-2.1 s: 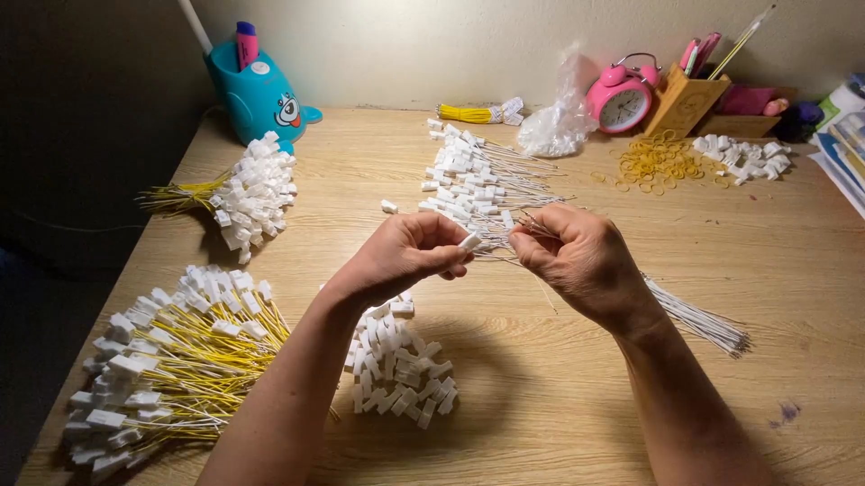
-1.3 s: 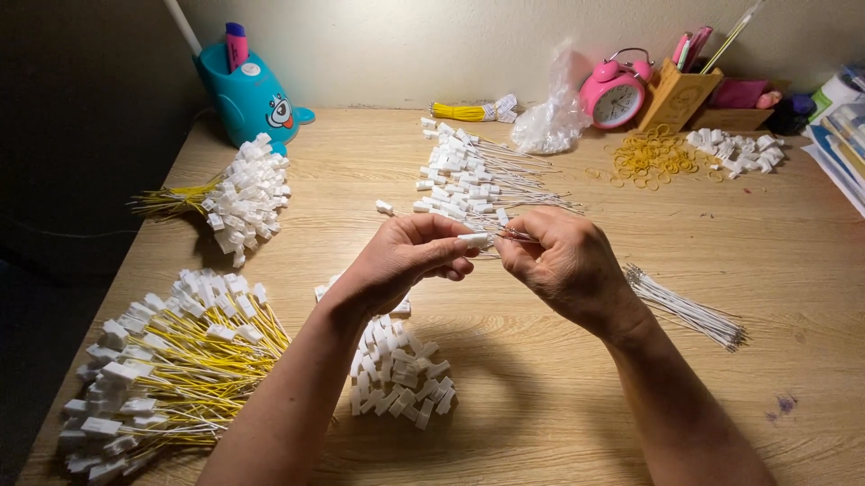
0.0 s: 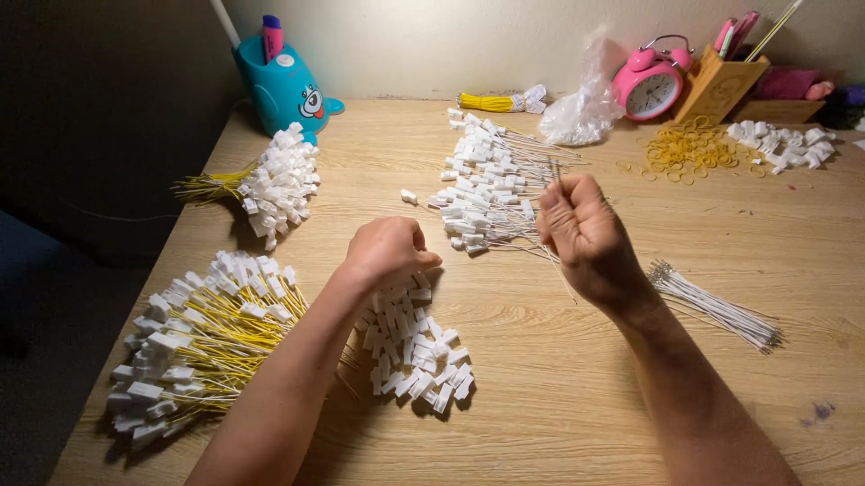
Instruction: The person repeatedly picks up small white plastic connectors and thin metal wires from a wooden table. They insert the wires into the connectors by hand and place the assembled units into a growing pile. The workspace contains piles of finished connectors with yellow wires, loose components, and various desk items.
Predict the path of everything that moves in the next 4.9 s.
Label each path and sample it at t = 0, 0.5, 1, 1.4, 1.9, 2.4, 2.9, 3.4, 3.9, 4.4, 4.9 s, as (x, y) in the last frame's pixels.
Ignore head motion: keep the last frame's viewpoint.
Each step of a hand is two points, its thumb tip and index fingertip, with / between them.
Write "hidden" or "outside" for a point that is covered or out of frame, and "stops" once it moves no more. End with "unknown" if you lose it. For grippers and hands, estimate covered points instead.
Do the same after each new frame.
small bunch of thin wires: (557, 178) (507, 209) (505, 219) (508, 211) (524, 215) (519, 218) (558, 186) (547, 174) (511, 214) stops
white plastic connector: hidden (477, 218) (489, 222) (479, 210) (489, 212) (498, 219) (459, 202) hidden hidden hidden hidden
white plastic connector: hidden hidden hidden hidden hidden hidden hidden hidden (389, 237) (485, 213) (482, 217)
left hand: (434, 262)/(421, 252) (482, 219)/(481, 209) (491, 216)/(495, 216) (466, 196)/(474, 193) (476, 200)/(483, 195) (486, 206)/(491, 200) (459, 198)/(463, 185) (363, 264)/(372, 244) (390, 246)/(391, 237) (490, 212)/(496, 201) (484, 219)/(493, 207)
right hand: (548, 189)/(540, 206) (508, 221)/(510, 236) (510, 225)/(509, 232) (507, 229)/(509, 239) (517, 225)/(516, 230) (514, 228)/(514, 230) (552, 188)/(551, 182) (550, 197)/(538, 196) (515, 218)/(513, 215) stops

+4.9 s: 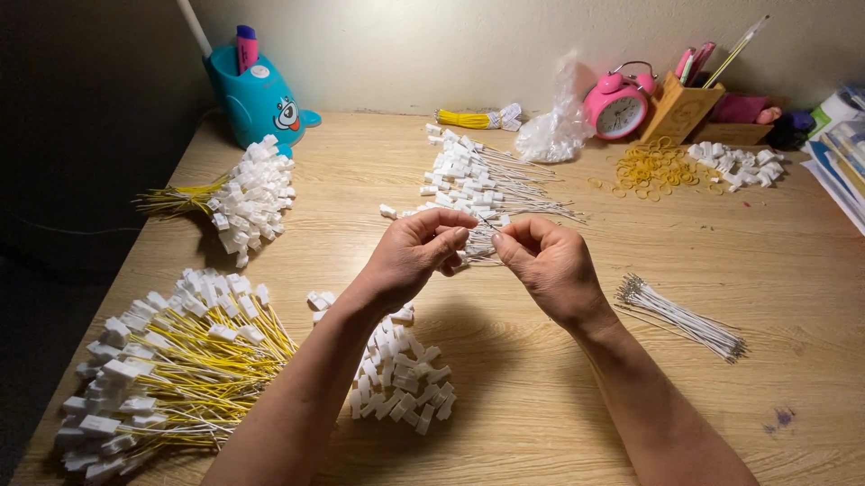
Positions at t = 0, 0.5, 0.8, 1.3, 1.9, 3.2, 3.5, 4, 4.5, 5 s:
small bunch of thin wires: (489, 228) (526, 230) (519, 235) (524, 236) (518, 242) (588, 180) (535, 203) (496, 231) (503, 235) (499, 240)
white plastic connector: hidden hidden hidden hidden hidden hidden (322, 288) (324, 257) (466, 237) (465, 241)
left hand: (465, 234)/(473, 222) (469, 244)/(468, 221) (472, 250)/(474, 226) (472, 250)/(474, 227) (474, 252)/(474, 220) (391, 225)/(401, 197) (310, 302)/(330, 281) (314, 269)/(315, 259) (465, 255)/(466, 235) (463, 260)/(465, 239)
right hand: (494, 235)/(495, 236) (502, 243)/(505, 242) (499, 243)/(500, 242) (501, 242)/(507, 242) (502, 243)/(505, 244) (583, 190)/(582, 181) (535, 217)/(541, 223) (502, 231)/(500, 230) (512, 238)/(510, 234) (507, 242)/(510, 240)

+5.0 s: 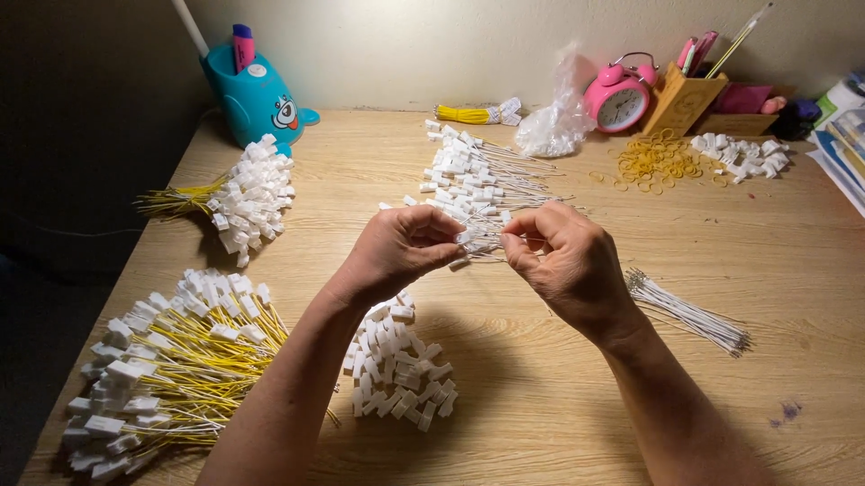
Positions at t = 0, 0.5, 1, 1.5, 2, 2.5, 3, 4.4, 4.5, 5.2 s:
small bunch of thin wires: (497, 236) (492, 244) (491, 242) (489, 241) (491, 240) (492, 241) (490, 244) (483, 215) (512, 199) hidden
white plastic connector: (464, 238) (468, 242) (467, 239) (469, 239) (472, 239) (477, 240) (479, 243) (439, 217) hidden hidden
left hand: (462, 257)/(464, 236) (463, 258)/(466, 239) (462, 251)/(466, 234) (464, 251)/(468, 232) (465, 253)/(467, 233) (469, 251)/(472, 231) (470, 254)/(472, 234) (433, 228)/(426, 230) (450, 209)/(444, 212) (497, 249)/(491, 197)
right hand: (506, 238)/(508, 236) (502, 246)/(502, 245) (501, 243)/(503, 248) (495, 242)/(500, 245) (497, 240)/(502, 244) (499, 243)/(501, 246) (492, 249)/(492, 248) (493, 211)/(500, 215) (523, 196)/(528, 196) (552, 263)/(564, 275)

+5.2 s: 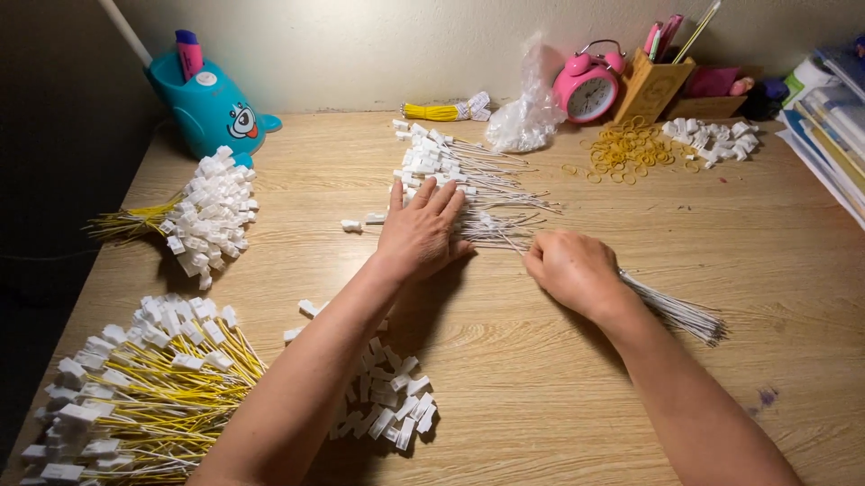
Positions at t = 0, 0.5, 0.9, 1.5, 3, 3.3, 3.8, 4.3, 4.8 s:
large bundle of white wires: (669, 305) (669, 305) (669, 305) (650, 297) (666, 297) (713, 268) (618, 268) (467, 264) (481, 264)
white connector with attached wire: (487, 224) (522, 157) (524, 122) hidden hidden hidden hidden hidden hidden
left hand: (470, 249)/(461, 195) (475, 228)/(460, 171) (442, 223)/(440, 189) (392, 284)/(384, 220) (439, 331)/(441, 261) (458, 312)/(463, 233) (469, 301)/(470, 241) (430, 247)/(434, 241) (444, 270)/(439, 242)
right hand: (527, 259)/(539, 270) (583, 187)/(595, 190) (573, 151)/(584, 159) (635, 284)/(640, 278) (655, 296)/(651, 305) (687, 239)/(686, 216) (597, 244)/(586, 247) (453, 262)/(468, 274) (460, 263)/(474, 276)

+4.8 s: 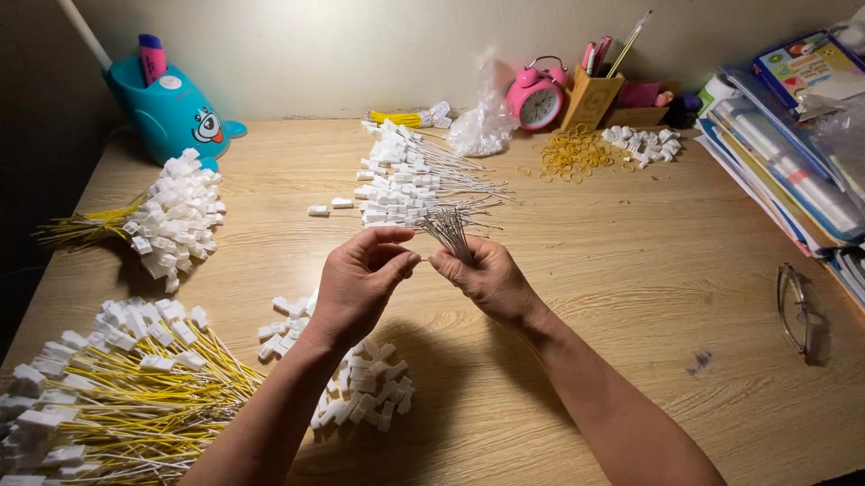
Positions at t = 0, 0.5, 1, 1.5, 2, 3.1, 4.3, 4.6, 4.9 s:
large bundle of white wires: (454, 240) (473, 240) (477, 231) (462, 207) (463, 206) (453, 218) (443, 216) (444, 216) (556, 155)
white plastic connector: hidden hidden (266, 274) (403, 225) (402, 228) (410, 232) (417, 234) (415, 230) (375, 208)
left hand: (418, 257)/(412, 233) (266, 295)/(286, 275) (263, 290)/(264, 277) (405, 243)/(401, 215) (404, 241)/(401, 219) (406, 238)/(408, 219) (413, 242)/(414, 223) (410, 239)/(409, 221) (380, 214)/(379, 203)
right hand: (432, 252)/(445, 264) (448, 242)/(452, 247) (450, 230)/(452, 237) (443, 225)/(449, 234) (447, 228)/(449, 230) (446, 230)/(462, 244) (438, 233)/(444, 249) (432, 228)/(437, 248) (529, 162)/(525, 173)

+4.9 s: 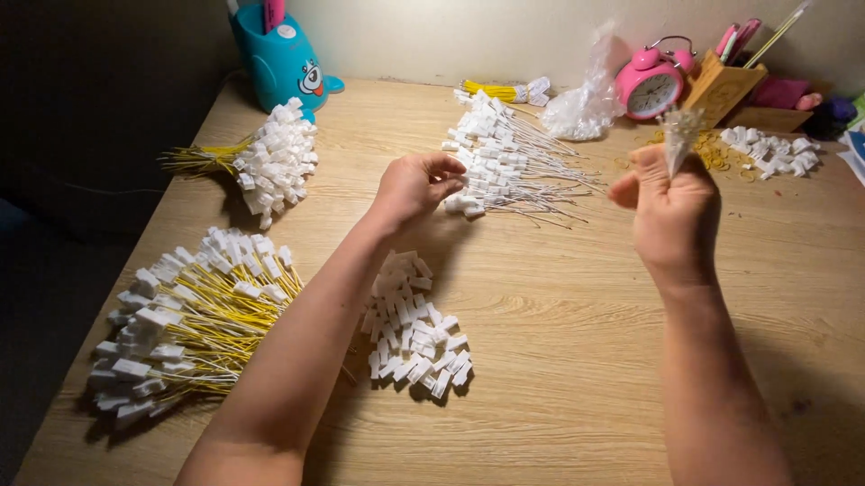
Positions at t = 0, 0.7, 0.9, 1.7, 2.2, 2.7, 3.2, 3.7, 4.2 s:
large bundle of white wires: (679, 146) (547, 211) (545, 211) (545, 210) (536, 205) (540, 202) (555, 196) (548, 202) (542, 206)
white plastic connector: (459, 180) (418, 221) stops
white plastic connector: hidden hidden hidden (456, 204) (496, 209) (493, 207) (488, 210) (493, 219) (499, 226)
left hand: (464, 186)/(464, 175) (420, 270)/(427, 265) (424, 259)/(429, 253) (457, 215)/(456, 204) (492, 208)/(498, 203) (491, 203)/(494, 207) (482, 210)/(490, 201) (485, 215)/(496, 205) (491, 220)/(499, 209)
right hand: (643, 151)/(635, 163) (515, 212)/(524, 223) (512, 213)/(518, 217) (514, 212)/(516, 213) (509, 219)/(516, 221) (506, 218)/(515, 214) (535, 214)/(539, 223) (536, 222)/(542, 237) (528, 228)/(537, 243)

